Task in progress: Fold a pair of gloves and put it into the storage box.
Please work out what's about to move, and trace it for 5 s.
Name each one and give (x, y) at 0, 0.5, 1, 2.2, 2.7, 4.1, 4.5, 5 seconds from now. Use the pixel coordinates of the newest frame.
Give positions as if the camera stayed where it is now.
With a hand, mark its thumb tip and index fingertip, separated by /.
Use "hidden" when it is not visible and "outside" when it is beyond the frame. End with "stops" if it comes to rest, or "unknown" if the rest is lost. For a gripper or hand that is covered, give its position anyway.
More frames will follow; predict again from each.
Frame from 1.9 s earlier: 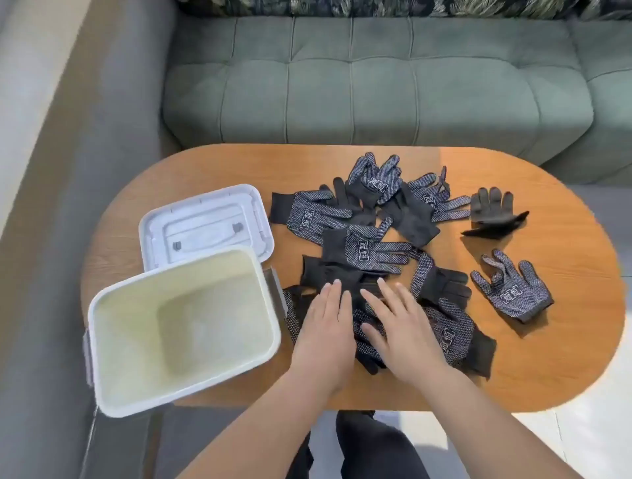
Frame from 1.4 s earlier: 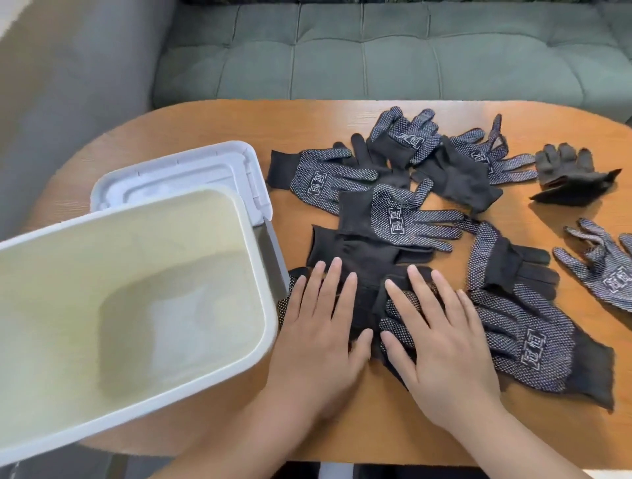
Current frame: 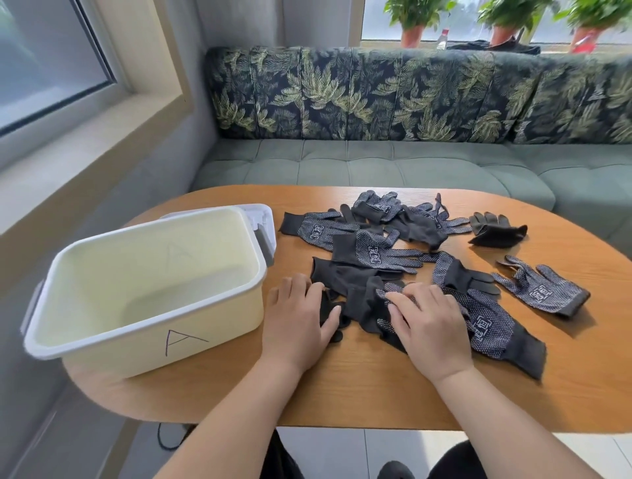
black dotted work glove: (327, 313) (326, 312) (321, 258) (298, 298) stops
black dotted work glove: (375, 252) (375, 252) (375, 252) (375, 252) (375, 252) (375, 252) (375, 252) (373, 237)
black dotted work glove: (345, 275) (345, 275) (345, 275) (345, 275) (345, 275) (345, 275) (345, 275) (363, 264)
black dotted work glove: (392, 306) (392, 306) (392, 306) (423, 294) (438, 278) (438, 278) (438, 278) hidden
black dotted work glove: (363, 306) (363, 306) (363, 306) (363, 306) (358, 316) (392, 317) (429, 282) (429, 282)
left hand: (335, 307)/(316, 293) (319, 310)/(320, 303) (329, 222)/(331, 215) (354, 353)/(345, 315) (350, 351)/(339, 328) (343, 334)/(327, 296) (345, 337)/(331, 294) (346, 337)/(332, 292)
right hand: (398, 303)/(396, 294) (395, 323)/(400, 304) (395, 322)/(403, 307) (418, 302)/(415, 298) (373, 316)/(368, 302) (394, 304)/(407, 311) (362, 311)/(363, 287) (373, 253)/(377, 257)

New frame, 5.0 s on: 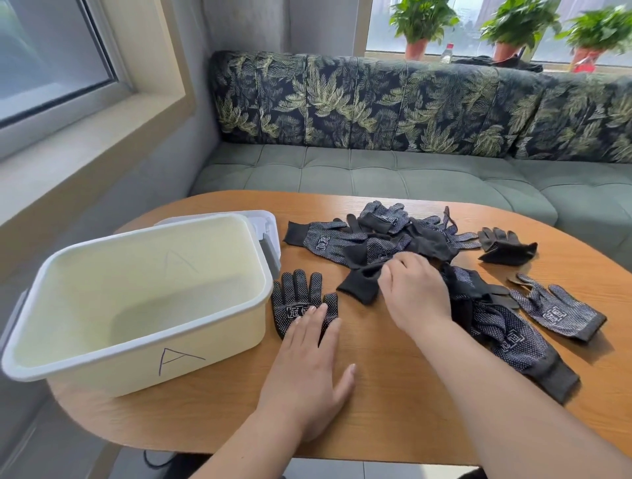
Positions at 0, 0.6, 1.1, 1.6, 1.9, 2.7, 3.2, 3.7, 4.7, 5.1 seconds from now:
black dotted work glove: (301, 306) (301, 306) (301, 306) (301, 306) (301, 306) (301, 306) (301, 306) (301, 306) (392, 381) (422, 378)
black dotted work glove: (383, 251) (383, 260) (383, 268) (387, 243) (401, 254) (428, 415) (460, 478) stops
black dotted work glove: (373, 279) (343, 287) (367, 286) stops
left hand: (356, 359)/(341, 309) (356, 360)/(342, 313) (355, 362)/(342, 313) (352, 361)/(338, 319) (352, 359)/(338, 318) (357, 366)/(337, 323) (358, 361)/(343, 317) (342, 393)/(335, 362) (391, 379)/(397, 382) (391, 402)/(377, 350)
right hand: (383, 269)/(386, 272) (350, 291)/(345, 268) (385, 318)/(389, 288) (406, 229)/(402, 219) (418, 217)/(414, 182) (392, 387)/(397, 385) (381, 379)/(377, 340) (383, 390)/(374, 368) (379, 399)/(388, 355) (452, 350)/(440, 355)

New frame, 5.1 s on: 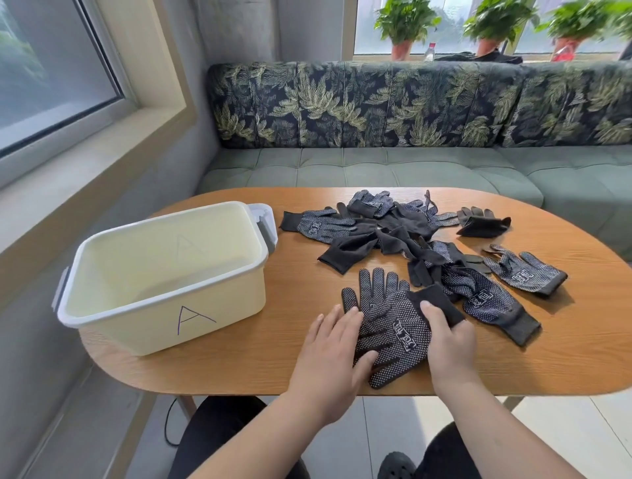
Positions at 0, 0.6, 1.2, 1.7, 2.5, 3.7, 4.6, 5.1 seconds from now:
black dotted work glove: (403, 333) (401, 331) (392, 246) (360, 305) (360, 317) (350, 317) stops
left hand: (372, 346)/(361, 308) (343, 348)/(340, 322) (345, 354)/(340, 326) (345, 353)/(336, 320) (345, 354)/(327, 302) (342, 342)/(330, 301) (342, 340)/(328, 300) (342, 358)/(340, 354)
right hand: (423, 302)/(414, 308) (411, 300)/(409, 303) (396, 237)/(396, 228) (379, 345)/(367, 332) (375, 357)/(371, 351) (330, 295)/(344, 268) (366, 338)/(367, 308) (365, 349)/(365, 343)

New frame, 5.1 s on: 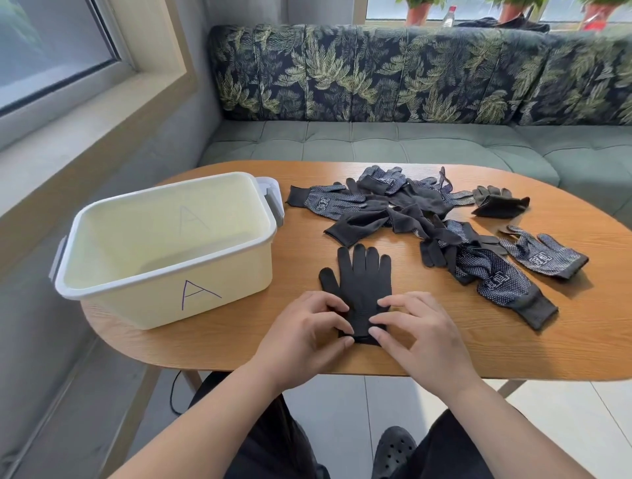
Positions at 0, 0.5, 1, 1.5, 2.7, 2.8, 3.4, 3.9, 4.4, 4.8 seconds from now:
black dotted work glove: hidden hidden (360, 334) (364, 320) (359, 312) (359, 311) (356, 312) (359, 306) stops
left hand: (352, 337)/(349, 333) (342, 332)/(339, 337) (350, 338)/(350, 324) (348, 325)/(352, 318) (351, 325)/(349, 311) (350, 321)/(349, 309) (342, 316)/(345, 300) (348, 314)/(339, 288) (363, 330)/(356, 291) (360, 326)/(353, 287)
right hand: (375, 329)/(374, 322) (369, 343)/(372, 328) (380, 329)/(380, 328) (381, 331)/(378, 315) (379, 332)/(380, 313) (382, 334)/(380, 311) (392, 320)/(387, 302) (390, 314)/(390, 296) (388, 321)/(381, 301) (383, 325)/(375, 300)

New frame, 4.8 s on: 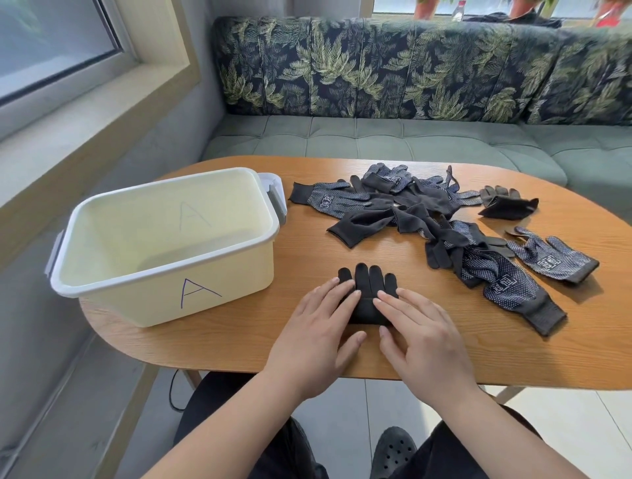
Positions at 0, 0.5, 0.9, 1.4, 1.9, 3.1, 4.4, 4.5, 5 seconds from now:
black dotted work glove: (367, 302) (369, 304) (366, 313) (373, 305) (365, 300) (366, 298) (350, 246) (334, 233) (213, 193)
black dotted work glove: (367, 309) (369, 310) (366, 317) (373, 309) (365, 304) (366, 300) (350, 250) (334, 238) (213, 197)
left hand: (363, 328)/(357, 288) (348, 319)/(352, 298) (347, 316)/(349, 292) (362, 340)/(362, 304) (367, 342)/(358, 293) (349, 321)/(346, 310) (342, 241)/(331, 232) (327, 222)/(314, 215) (184, 194)/(184, 207)
right hand: (387, 328)/(379, 301) (394, 331)/(386, 306) (397, 320)/(391, 299) (397, 301)/(402, 293) (383, 327)/(375, 291) (387, 314)/(384, 294) (358, 244)/(352, 230) (341, 230)/(339, 212) (223, 185)/(216, 163)

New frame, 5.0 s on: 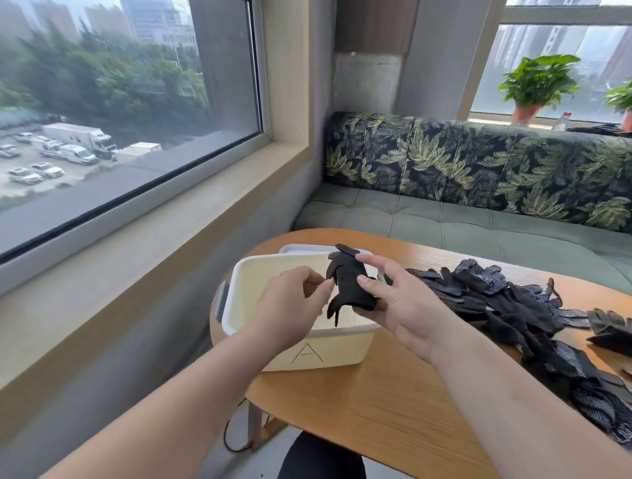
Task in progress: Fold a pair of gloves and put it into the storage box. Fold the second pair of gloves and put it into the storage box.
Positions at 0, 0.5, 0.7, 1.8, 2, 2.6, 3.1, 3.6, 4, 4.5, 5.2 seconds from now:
black dotted work glove: (350, 282) (313, 293) (316, 297) (263, 341) (267, 333) stops
black dotted work glove: (350, 285) (313, 295) (316, 298) (263, 343) (267, 335) stops
black dotted work glove: (455, 320) (455, 320) (455, 320) (455, 320) (455, 320) (455, 320) (455, 320) (455, 320) (455, 320) (457, 335) (455, 303)
left hand: (329, 280)/(325, 288) (303, 316)/(290, 332) (284, 307)/(269, 324) (269, 269)/(269, 284) (270, 271)/(268, 285) (343, 277)/(340, 276) (462, 329)/(459, 309) (456, 368)/(451, 334) (451, 365)/(442, 324) (445, 360)/(441, 357) (443, 318)/(448, 320)
right hand: (360, 279)/(356, 259) (315, 286)/(310, 279) (317, 290)/(313, 285) (271, 342)/(269, 336) (286, 328)/(277, 329) (368, 278)/(365, 287) (484, 339)/(472, 339) (466, 374)/(465, 355) (467, 378)/(468, 359) (470, 379)/(471, 361) (472, 376)/(469, 357)

